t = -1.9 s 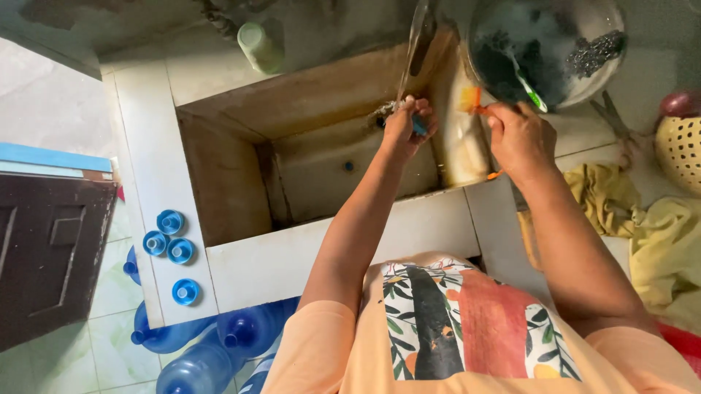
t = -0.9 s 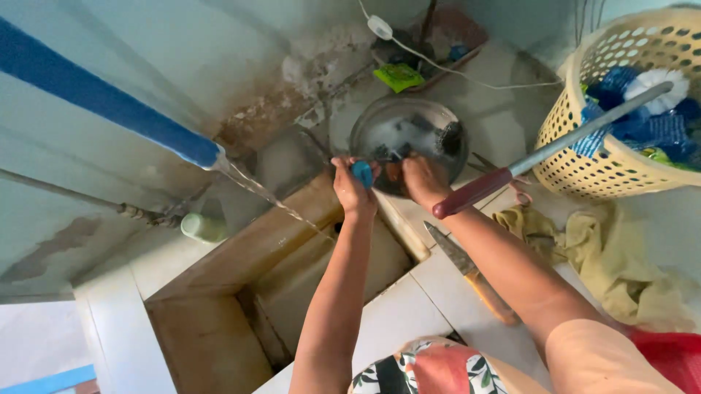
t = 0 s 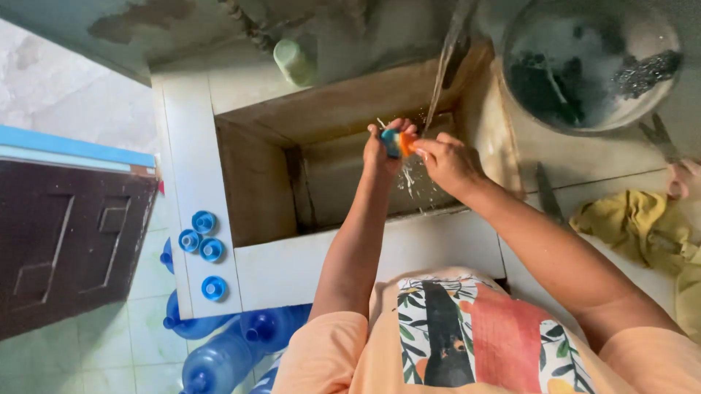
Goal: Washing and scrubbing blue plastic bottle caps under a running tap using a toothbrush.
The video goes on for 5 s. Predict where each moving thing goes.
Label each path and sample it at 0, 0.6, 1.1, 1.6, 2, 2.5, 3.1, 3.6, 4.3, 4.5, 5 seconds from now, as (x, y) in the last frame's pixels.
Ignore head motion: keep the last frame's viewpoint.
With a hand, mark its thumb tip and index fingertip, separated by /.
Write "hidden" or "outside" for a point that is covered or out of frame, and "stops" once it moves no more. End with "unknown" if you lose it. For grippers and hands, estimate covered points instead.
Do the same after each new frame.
blue plastic bottle cap: (391, 142) (381, 165) (369, 156) (355, 146) (370, 143) (390, 139) (382, 150) (363, 146) (371, 136) (391, 132) (415, 133)
orange scrub brush: (411, 146) (366, 149) (362, 156) (367, 163) (371, 148) (380, 120) (373, 141) (394, 163) (375, 152) (394, 154) (430, 159)
left hand: (366, 122)/(396, 125) (354, 141)/(373, 143) (341, 131)/(361, 138) (333, 128)/(359, 130) (365, 126)/(375, 126) (366, 123)/(390, 115) (349, 128)/(380, 115) (333, 132)/(350, 124) (347, 123)/(368, 131) (370, 119)/(391, 128) (381, 106)/(418, 124)
right hand: (416, 157)/(410, 150) (378, 159)/(372, 150) (373, 161)/(367, 153) (374, 169)/(369, 160) (382, 154)/(376, 146) (385, 132)/(380, 126) (385, 146)/(377, 139) (401, 170)/(394, 161) (384, 165)/(378, 155) (401, 167)/(395, 154) (444, 173)/(435, 157)

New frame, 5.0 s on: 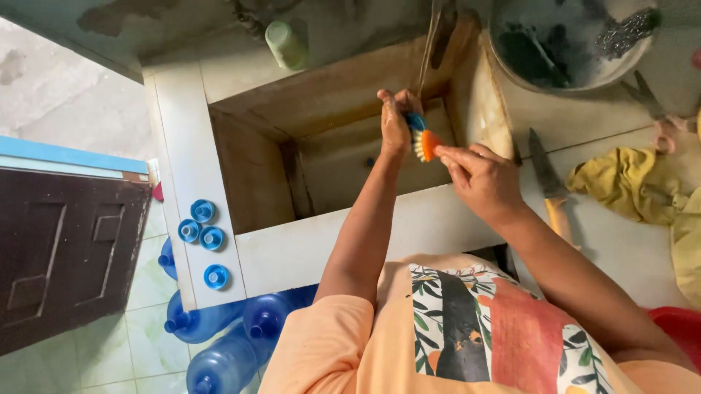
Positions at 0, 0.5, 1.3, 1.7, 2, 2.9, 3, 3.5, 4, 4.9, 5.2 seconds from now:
blue plastic bottle cap: (415, 123) (421, 123) (412, 109) (409, 105) (438, 125) (407, 120) (410, 122) (418, 131) (418, 130) (402, 136) (412, 133)
orange scrub brush: (434, 147) (451, 156) (584, 192) stops
left hand: (380, 96)/(417, 113) (390, 88)/(413, 107) (421, 91)/(429, 94) (394, 95)/(409, 95) (440, 109)/(443, 89) (397, 124)/(393, 113) (408, 124)/(399, 111) (415, 133)/(414, 125) (408, 129)/(413, 117) (398, 142)/(396, 127) (405, 139)/(406, 127)
right hand: (450, 160)/(441, 143) (475, 162)/(470, 149) (438, 95)/(439, 84) (427, 85)/(418, 87) (429, 102)/(415, 99) (408, 112)/(404, 109) (412, 111)/(408, 106) (422, 124)/(422, 120) (422, 143)/(415, 135) (413, 136)/(411, 122) (419, 135)/(419, 118)

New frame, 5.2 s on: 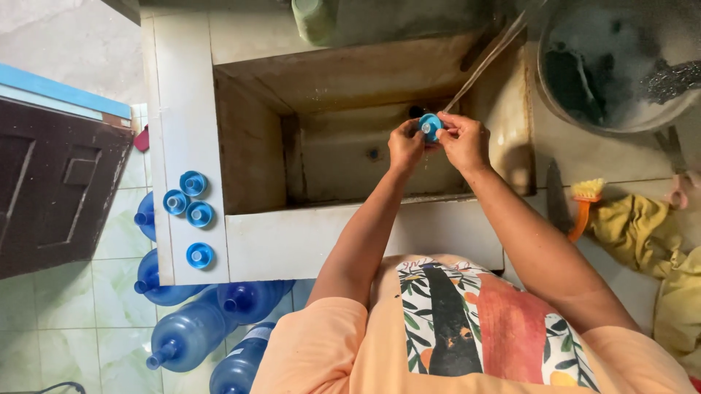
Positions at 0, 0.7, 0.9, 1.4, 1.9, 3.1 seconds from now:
blue plastic bottle cap: (430, 127) (435, 126) (420, 121) (432, 108) hidden hidden
left hand: (421, 132)/(424, 119) (436, 136)/(430, 117) (428, 130)/(417, 113) (416, 107)/(434, 100) (431, 66)/(440, 79) (535, 66)/(562, 77)
right hand: (439, 131)/(441, 113) (447, 123)/(440, 113) (428, 123)/(424, 125) (429, 99)/(440, 97) (436, 94)/(436, 87) (531, 81)/(528, 78)

